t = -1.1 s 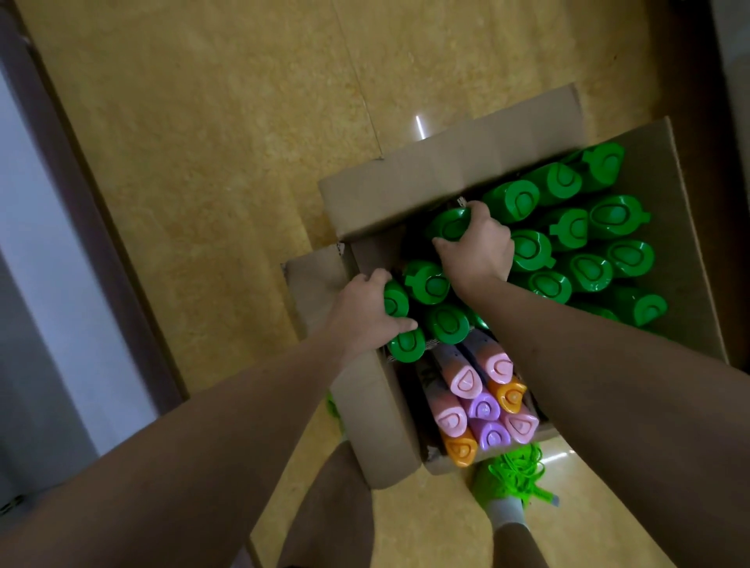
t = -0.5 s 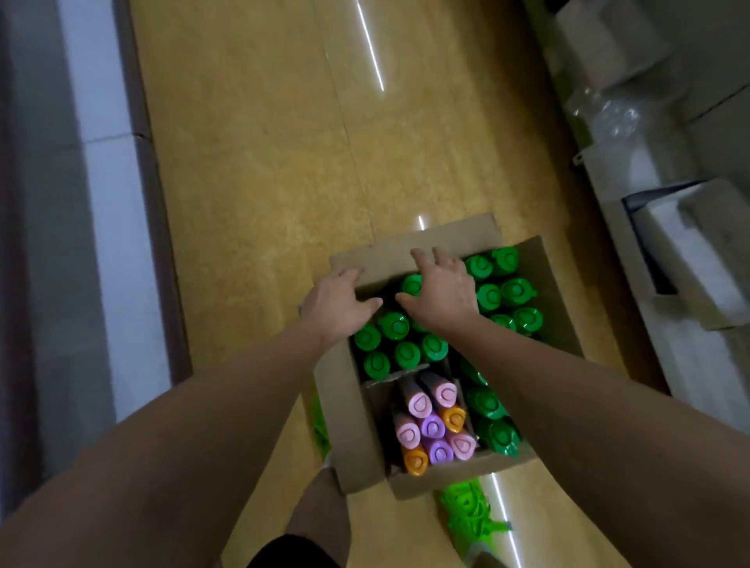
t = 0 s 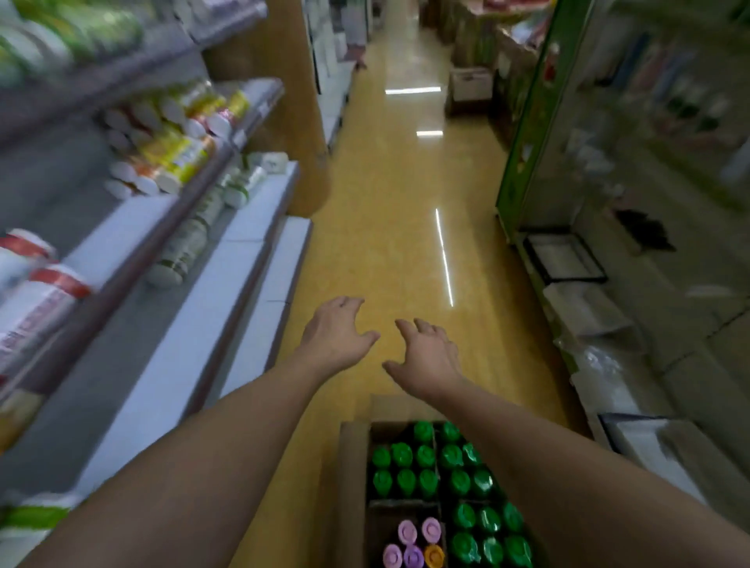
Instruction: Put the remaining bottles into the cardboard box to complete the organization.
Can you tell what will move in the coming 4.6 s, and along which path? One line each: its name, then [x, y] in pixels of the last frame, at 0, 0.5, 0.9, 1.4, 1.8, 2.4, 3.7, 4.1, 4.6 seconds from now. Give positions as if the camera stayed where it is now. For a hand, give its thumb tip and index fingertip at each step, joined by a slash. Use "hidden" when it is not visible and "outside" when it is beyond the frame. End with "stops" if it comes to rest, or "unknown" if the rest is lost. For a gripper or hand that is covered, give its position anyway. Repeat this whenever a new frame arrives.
left hand: [379, 329]/[357, 294] [112, 248]/[73, 159] unknown
right hand: [384, 359]/[400, 316] [221, 295]/[256, 191] unknown

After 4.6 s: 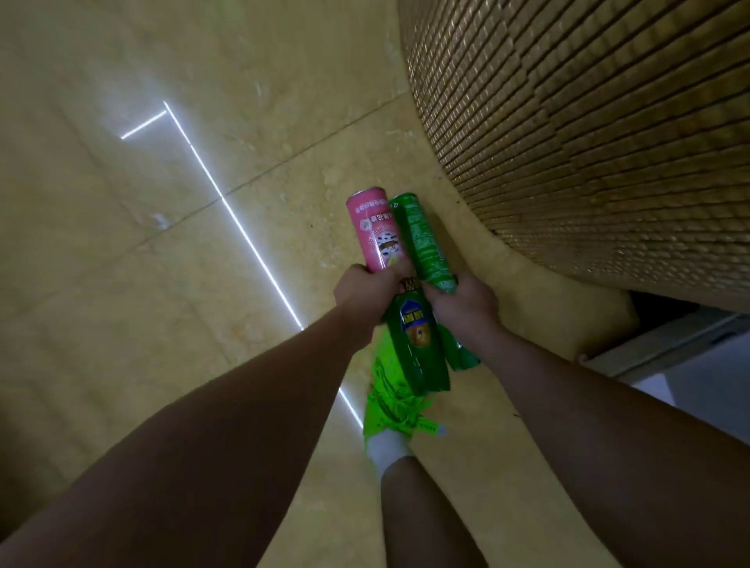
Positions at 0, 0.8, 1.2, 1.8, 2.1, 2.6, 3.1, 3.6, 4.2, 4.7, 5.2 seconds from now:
pink and green spray can: [398, 287] hidden hidden hidden hidden hidden hidden hidden outside outside outside
all-green spray can: [432, 275] outside hidden hidden hidden hidden hidden outside outside outside outside

